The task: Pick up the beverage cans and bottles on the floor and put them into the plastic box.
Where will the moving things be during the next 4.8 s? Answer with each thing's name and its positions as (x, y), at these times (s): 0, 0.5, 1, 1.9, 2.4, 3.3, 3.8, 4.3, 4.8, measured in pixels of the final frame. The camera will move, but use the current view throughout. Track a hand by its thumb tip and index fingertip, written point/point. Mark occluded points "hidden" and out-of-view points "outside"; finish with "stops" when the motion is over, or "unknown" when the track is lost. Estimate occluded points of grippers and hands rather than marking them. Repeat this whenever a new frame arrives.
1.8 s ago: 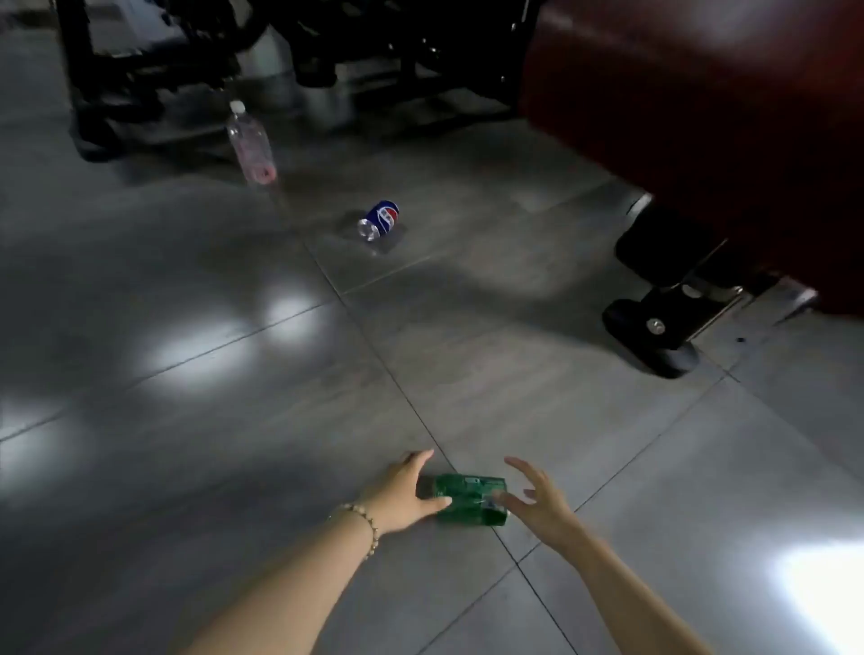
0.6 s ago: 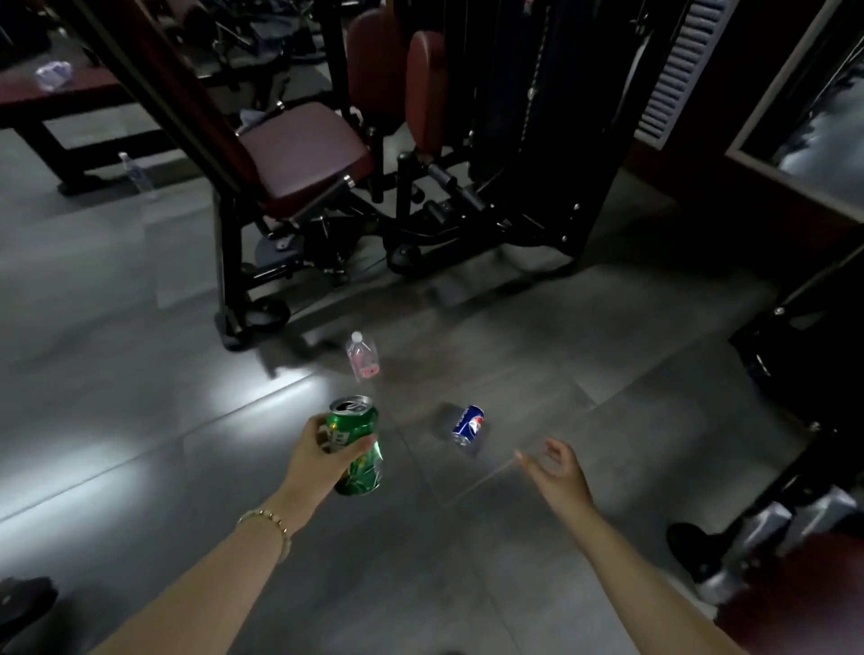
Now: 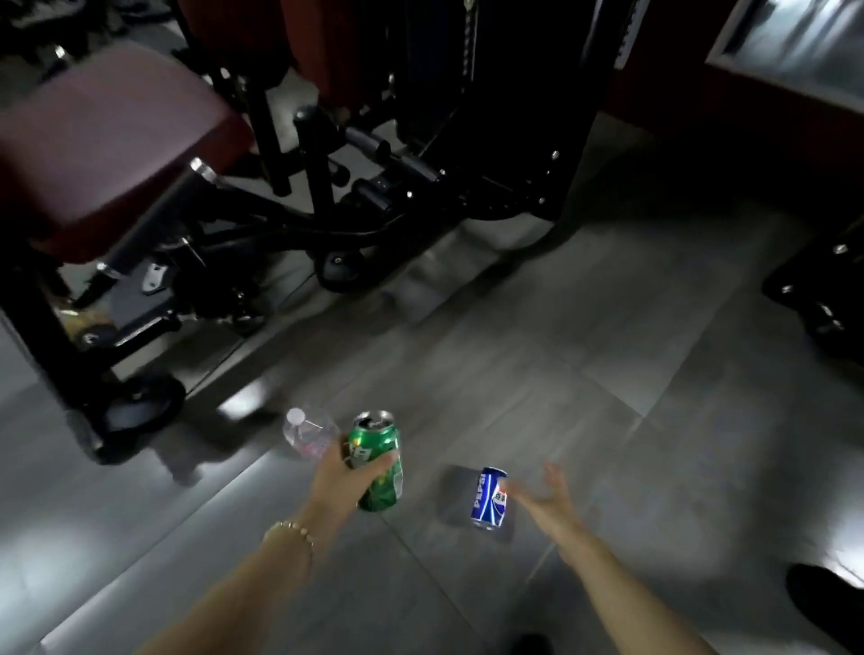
green soda can: (375, 461) (401, 413) (244, 419) (212, 315) hidden hidden hidden outside outside
blue Pepsi can: (490, 498) (490, 500) (350, 404) (297, 278) hidden hidden hidden outside outside
clear bottle with pink label and white cap: (312, 434) (312, 434) (312, 434) (281, 272) hidden hidden hidden outside outside
left hand: (403, 458)/(373, 443) (416, 411)/(394, 391) (264, 424)/(248, 399) (222, 310)/(224, 265) unknown
right hand: (497, 484)/(539, 461) (464, 500)/(497, 482) (341, 415)/(344, 393) (256, 283)/(295, 270) unknown

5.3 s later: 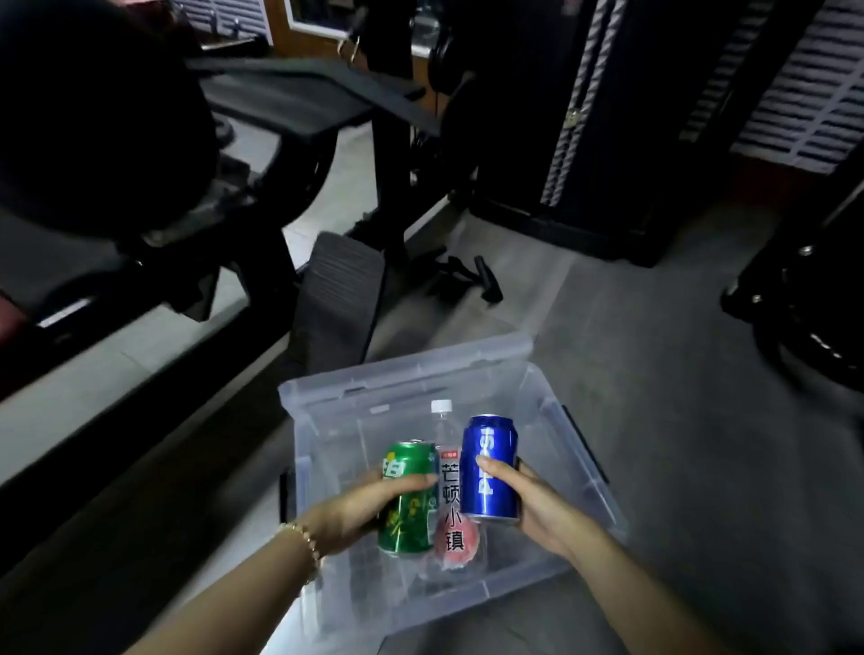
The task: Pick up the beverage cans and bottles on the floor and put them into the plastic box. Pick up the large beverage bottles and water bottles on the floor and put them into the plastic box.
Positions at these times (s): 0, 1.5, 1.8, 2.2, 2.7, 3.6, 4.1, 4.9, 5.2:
green soda can: (408, 497) (386, 500) stops
blue Pepsi can: (490, 469) (503, 488) stops
clear bottle with pink label and white cap: (451, 497) (429, 502) stops
large iced tea bottle with yellow label and cap: outside outside outside outside outside hidden outside (207, 501) (474, 436)
slim water bottle with blue label: outside outside outside outside outside outside outside outside (371, 451)

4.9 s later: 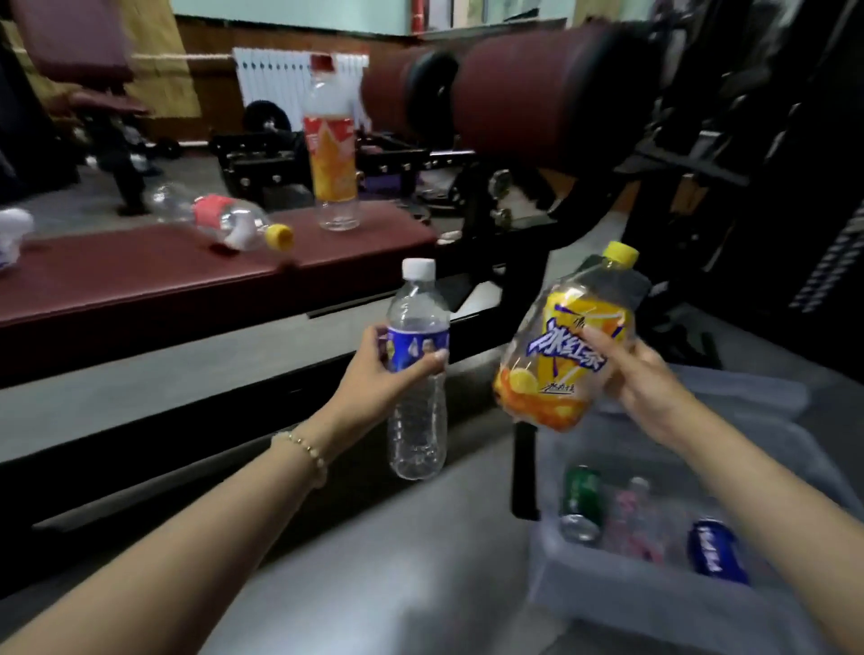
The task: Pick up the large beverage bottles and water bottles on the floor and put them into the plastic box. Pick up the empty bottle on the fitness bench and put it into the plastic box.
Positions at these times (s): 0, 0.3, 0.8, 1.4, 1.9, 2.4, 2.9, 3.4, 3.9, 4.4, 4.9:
large iced tea bottle with yellow label and cap: (567, 342) (743, 433) (705, 535) (687, 539) stops
slim water bottle with blue label: (417, 371) (642, 395) (598, 509) (564, 499) stops
large clear bottle with blue and white label: (11, 236) (11, 236) (11, 236) (11, 236) (11, 236) outside (61, 173) (518, 344) (611, 425) (598, 506) (598, 506)
clear bottle with red label and yellow cap: (220, 219) (220, 219) (220, 219) (220, 219) (220, 219) (220, 219) (260, 224) (598, 367) (738, 479) (654, 510) (654, 510)
left hand: (440, 358)/(415, 328) (669, 393)/(647, 380) (629, 468)/(597, 437) (560, 353)/(549, 330) (145, 158)/(126, 127) outside (58, 190)/(24, 162) (552, 363)/(558, 396) (651, 446)/(644, 434) (626, 473)/(580, 438) (444, 238)/(435, 209)
right hand: (585, 344)/(574, 331) (751, 418)/(762, 403) (713, 487)/(730, 481) (639, 361)/(645, 329) (288, 222)/(317, 198) (197, 241)/(239, 209) (282, 204)/(304, 223) (634, 245)/(642, 243) (780, 400)/(789, 390) (715, 453)/(719, 437) (516, 288)/(523, 256)

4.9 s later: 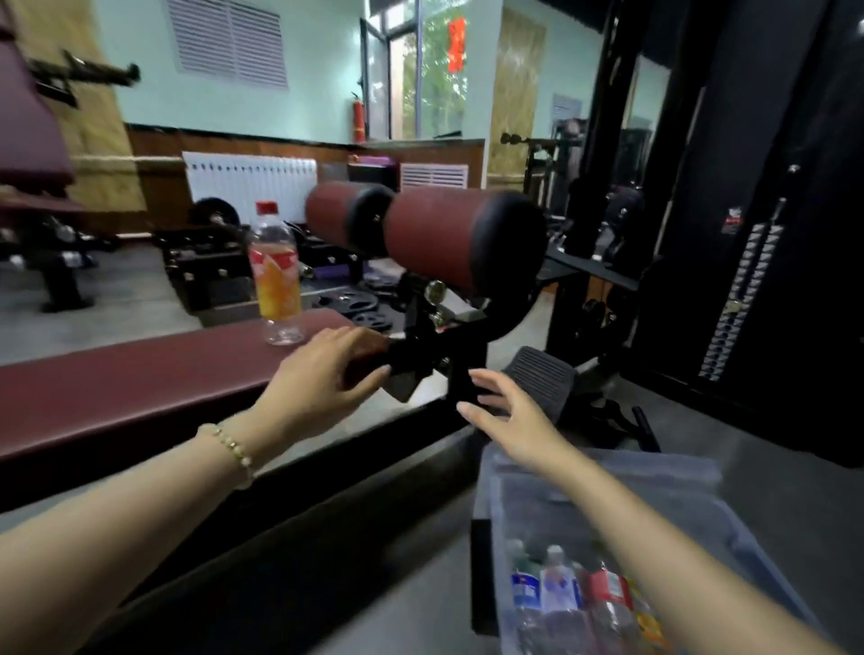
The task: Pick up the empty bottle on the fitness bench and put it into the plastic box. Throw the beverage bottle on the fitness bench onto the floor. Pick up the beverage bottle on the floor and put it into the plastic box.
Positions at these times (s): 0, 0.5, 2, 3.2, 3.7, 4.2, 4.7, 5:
left hand: (391, 367)/(383, 339) (241, 347)/(233, 340) (217, 345)/(219, 342) unknown
right hand: (459, 403)/(464, 371) (269, 315)/(315, 289) (255, 354)/(267, 336) outside outside outside outside (106, 97)/(147, 105)

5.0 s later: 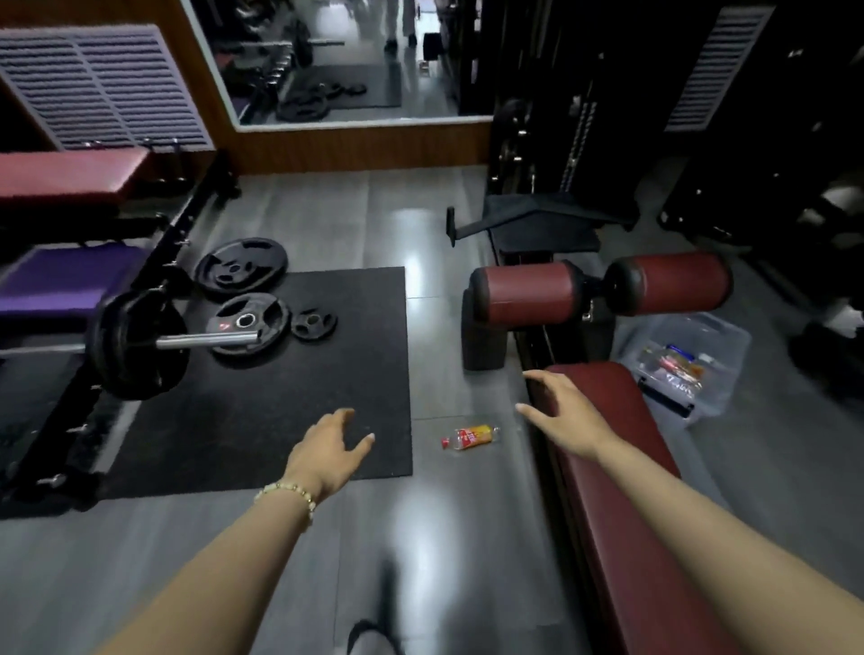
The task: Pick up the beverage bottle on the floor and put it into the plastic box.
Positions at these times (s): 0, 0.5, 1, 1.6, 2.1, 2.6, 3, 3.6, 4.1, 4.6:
red-capped bottle with red and orange label: (471, 436) (471, 436) (471, 436) (479, 420) (669, 437) outside hidden hidden outside outside
left hand: (375, 434)/(354, 410) (476, 428)/(465, 406) (468, 438)/(443, 429) (467, 400)/(464, 404) (694, 441)/(668, 405) outside unknown
right hand: (517, 408)/(523, 376) (511, 438)/(523, 425) (492, 429)/(510, 421) (502, 429)/(510, 424) (732, 517)/(748, 498) unknown

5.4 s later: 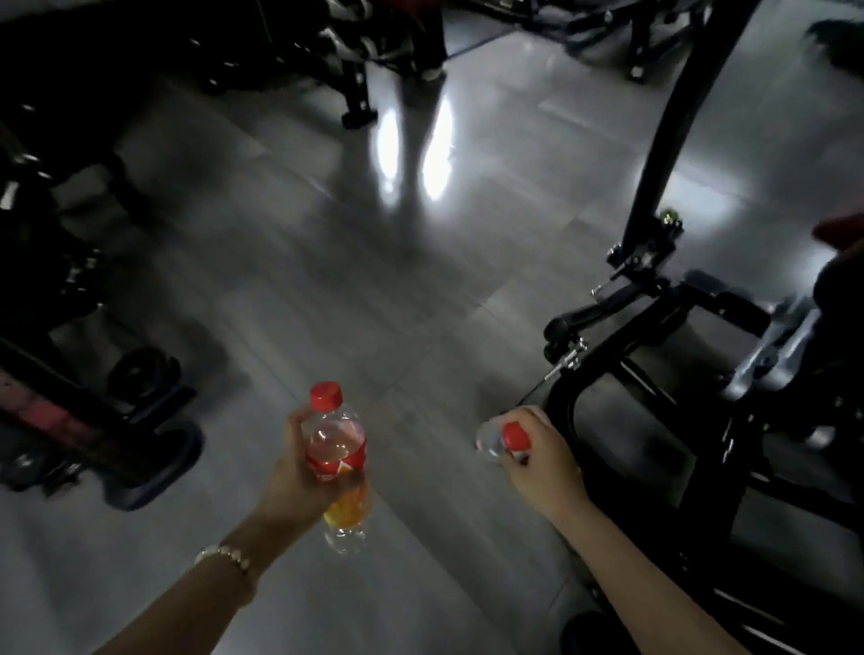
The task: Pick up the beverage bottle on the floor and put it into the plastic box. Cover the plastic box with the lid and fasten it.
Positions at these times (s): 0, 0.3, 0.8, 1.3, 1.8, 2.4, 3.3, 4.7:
red-capped bottle with red and orange label: (336, 469) outside hidden hidden hidden outside outside outside
red-capped water bottle with white and red label: (501, 438) (107, 623) hidden hidden hidden outside outside outside
left hand: (369, 482)/(331, 415) outside unknown
right hand: (501, 452)/(499, 435) outside unknown

